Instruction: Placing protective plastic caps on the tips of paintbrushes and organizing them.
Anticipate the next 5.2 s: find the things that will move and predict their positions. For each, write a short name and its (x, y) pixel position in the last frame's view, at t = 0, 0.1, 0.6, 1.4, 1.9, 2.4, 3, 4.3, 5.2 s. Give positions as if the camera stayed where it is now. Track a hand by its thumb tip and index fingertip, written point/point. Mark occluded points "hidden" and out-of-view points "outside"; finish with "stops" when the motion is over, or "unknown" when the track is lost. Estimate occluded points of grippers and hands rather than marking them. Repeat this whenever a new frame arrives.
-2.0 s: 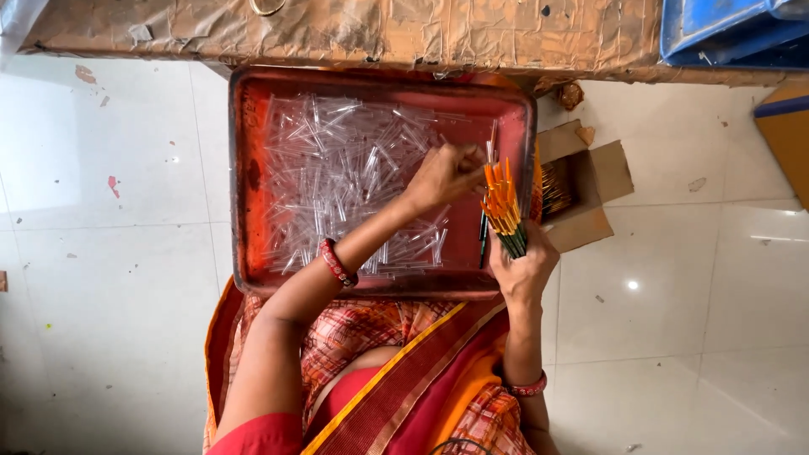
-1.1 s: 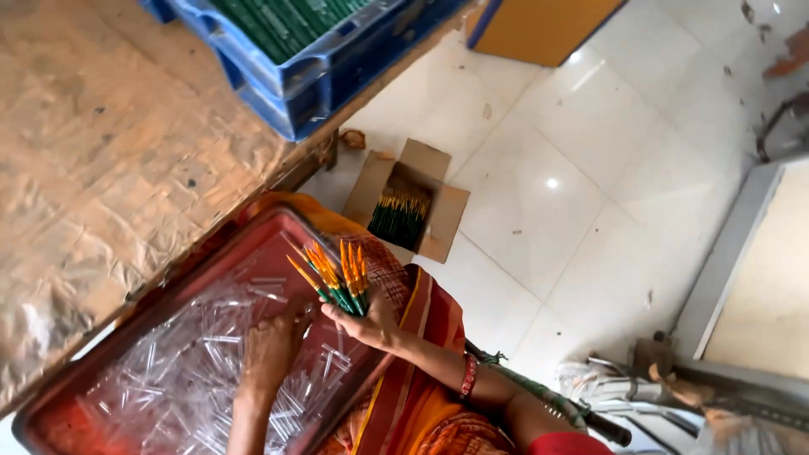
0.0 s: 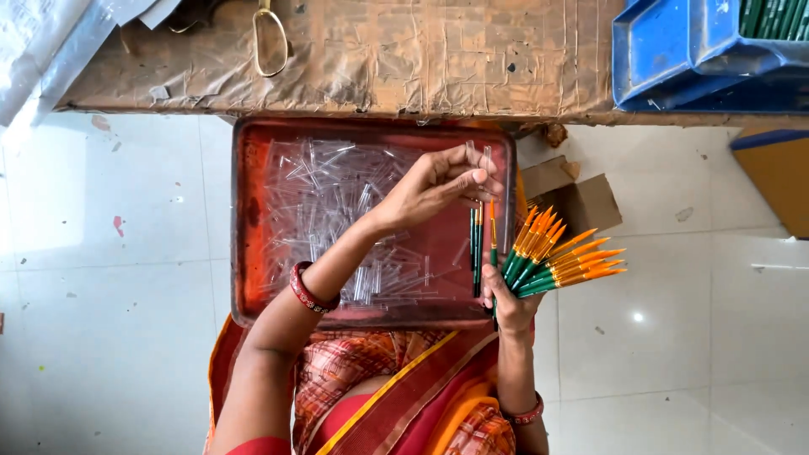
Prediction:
bunch of green paintbrushes: (541, 263) (540, 262) (516, 238) (544, 262) (518, 237) (539, 257) (496, 245) (542, 257) (551, 242)
green paintbrush: (493, 253) (490, 253) (478, 231) hidden hidden hidden hidden hidden hidden
green paintbrush: hidden hidden hidden (494, 252) (459, 242) (459, 242) (459, 242) (459, 242) hidden
green paintbrush: hidden hidden hidden hidden hidden (492, 254) (477, 235) hidden hidden
clear plastic cap: (488, 164) (481, 160) (477, 192) hidden hidden hidden hidden hidden hidden
left hand: (478, 175)/(492, 173) (474, 170)/(487, 171) (479, 205)/(475, 202) (488, 200)/(499, 207) (442, 219)/(433, 215) (476, 198)/(487, 194) (477, 217)/(469, 213) (485, 206)/(489, 213) (469, 229)/(457, 218)
right hand: (488, 265)/(491, 258) (486, 267)/(487, 259) (492, 243)/(511, 250) (494, 267)/(500, 261) (500, 245)/(517, 250) (491, 267)/(498, 260) (485, 253)/(496, 264) (490, 265)/(492, 262) (510, 249)/(505, 242)

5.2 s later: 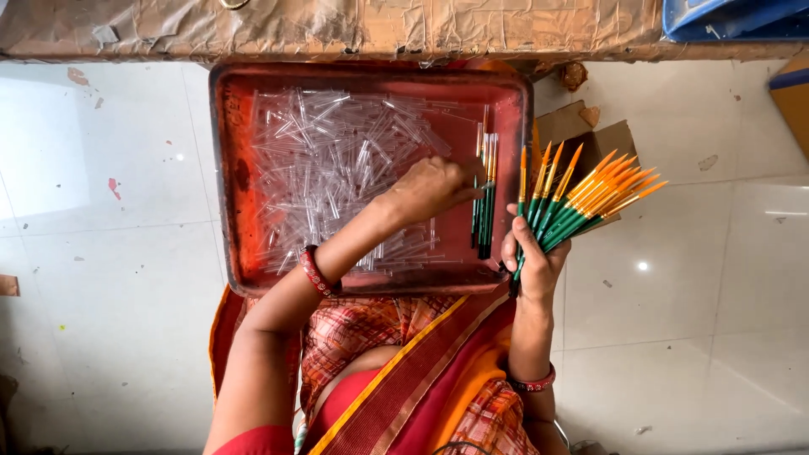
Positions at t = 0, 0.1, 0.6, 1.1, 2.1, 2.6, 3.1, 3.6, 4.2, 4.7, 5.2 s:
bunch of green paintbrushes: (565, 209) (558, 215) (549, 220) (559, 207) (556, 236) (506, 209) (560, 217) (542, 215) (556, 213) (547, 220) (533, 195)
green paintbrush: (521, 209) (509, 213) (496, 219) hidden hidden hidden hidden hidden hidden hidden hidden
left hand: (474, 195)/(461, 183) (489, 176)/(484, 164) (499, 178)/(495, 184) (440, 152)/(453, 145) (478, 126)/(495, 125) (489, 156)/(492, 151) (491, 145)/(509, 142) (503, 176)/(501, 178) (492, 147)/(502, 144) (496, 159)/(496, 168) (466, 167)/(462, 142)
right hand: (520, 216)/(514, 209) (508, 224)/(505, 217) (494, 226)/(498, 222) (514, 217)/(513, 212) (497, 239)/(502, 233) (494, 217)/(506, 219) (510, 225)/(509, 220) (502, 219)/(505, 219) (505, 225)/(505, 211) (496, 228)/(501, 217) (513, 206)/(527, 206)

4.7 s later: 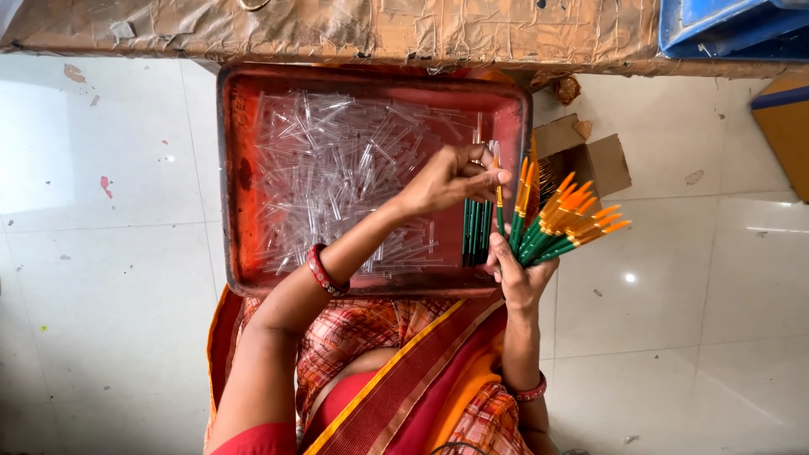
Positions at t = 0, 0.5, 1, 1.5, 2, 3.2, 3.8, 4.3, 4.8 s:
bunch of green paintbrushes: (546, 227) (533, 203) (553, 223) (521, 224) (557, 215) (538, 214) (548, 217) (531, 222) (545, 194)
left hand: (499, 166)/(498, 176) (466, 174)/(464, 148) (490, 149)/(504, 151) (494, 181)/(489, 186) (451, 135)/(458, 138) (497, 172)/(497, 174) (487, 151)/(502, 147) (497, 180)/(489, 183) (439, 213)/(438, 219)
right hand: (496, 234)/(501, 224) (513, 213)/(526, 213) (498, 234)/(498, 220) (486, 229)/(493, 222) (514, 222)/(519, 204) (497, 221)/(492, 218) (501, 231)/(496, 223) (493, 233)/(495, 224) (518, 209)/(519, 199)

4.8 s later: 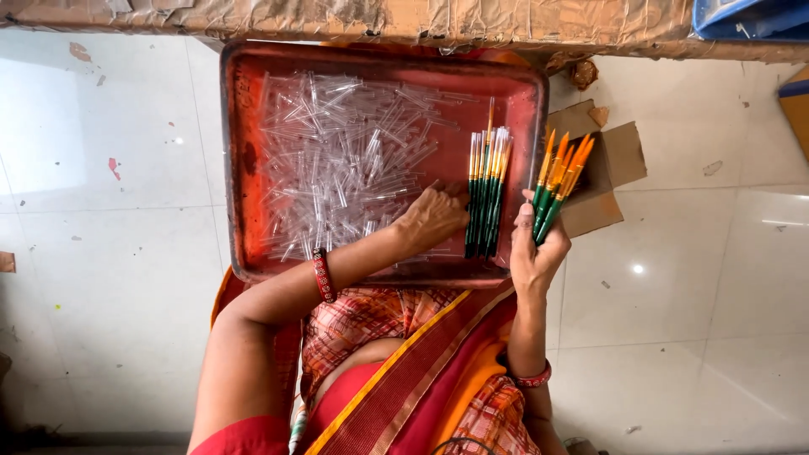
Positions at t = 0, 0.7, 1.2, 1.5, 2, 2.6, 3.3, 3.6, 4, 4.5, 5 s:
bunch of green paintbrushes: (554, 192) (550, 219) (534, 196) (561, 199) (552, 223) (510, 205) (547, 218) (514, 204) (541, 194) (540, 199) (542, 216)
left hand: (444, 209)/(442, 215) (491, 147)/(501, 153) (440, 116)/(449, 111) (435, 137)/(446, 131) (493, 128)/(510, 123) (493, 166)/(491, 158) (491, 145)/(505, 149) (482, 168)/(467, 168) (417, 153)/(417, 156) (481, 164)/(468, 155) (486, 138)/(500, 139)
right hand: (526, 206)/(526, 197) (498, 233)/(492, 224) (517, 213)/(527, 204) (532, 216)/(522, 210) (501, 237)/(497, 229) (497, 216)/(503, 215) (500, 235)/(494, 225) (495, 219)/(498, 208) (517, 209)/(524, 194) (503, 218)/(494, 210) (495, 232)/(491, 226)

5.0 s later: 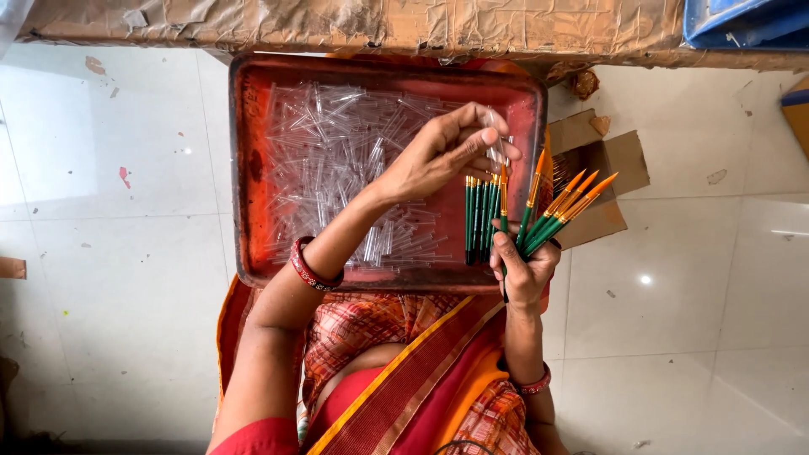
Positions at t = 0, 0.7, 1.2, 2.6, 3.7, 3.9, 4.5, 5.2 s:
bunch of green paintbrushes: (549, 217) (554, 201) (540, 217) (547, 195) (536, 211) (538, 197) (535, 204) (532, 191)
green paintbrush: hidden hidden hidden hidden (500, 217) (513, 198) (466, 208) (466, 208)
left hand: (491, 137)/(505, 139) (492, 150)/(495, 147) (497, 142)/(508, 151) (425, 198)/(429, 194) (485, 123)/(496, 126) (504, 183)/(506, 163) (499, 150)/(515, 137) (499, 176)/(499, 147)
right hand: (501, 234)/(497, 227) (522, 214)/(507, 203) (505, 227)/(492, 218) (532, 205)/(511, 200) (502, 230)/(493, 229) (510, 210)/(507, 209) (514, 223)/(502, 214) (516, 210)/(519, 202)

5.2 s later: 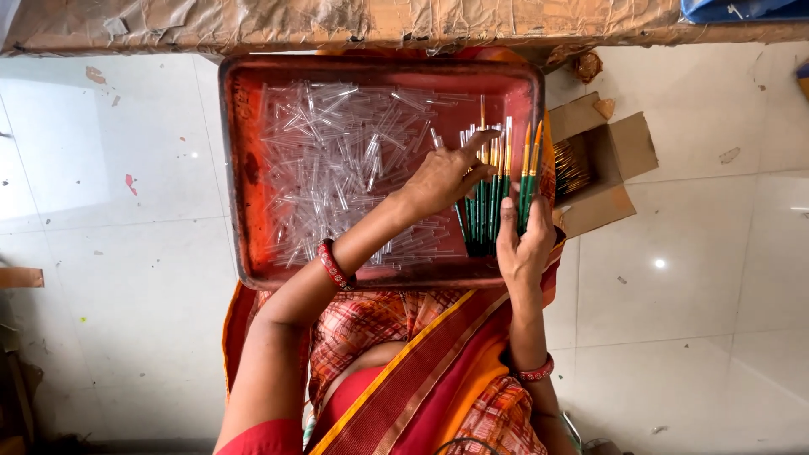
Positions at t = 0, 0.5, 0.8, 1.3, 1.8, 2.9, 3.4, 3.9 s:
bunch of green paintbrushes: (527, 183) (519, 206) (527, 207) (560, 181) (502, 187) hidden hidden hidden
clear plastic cap: hidden (492, 116) (501, 141) hidden hidden hidden hidden hidden
left hand: (493, 169)/(492, 140) (487, 126)/(506, 123) (493, 140)/(505, 145) (439, 165)/(438, 165) (490, 136)/(506, 125) (467, 224)/(447, 210) (476, 218)/(456, 204) (478, 214)/(460, 204)
right hand: (512, 203)/(515, 195) (499, 225)/(487, 215) (499, 222)/(485, 212) (525, 197)/(541, 180) (499, 217)/(485, 210) outside outside outside

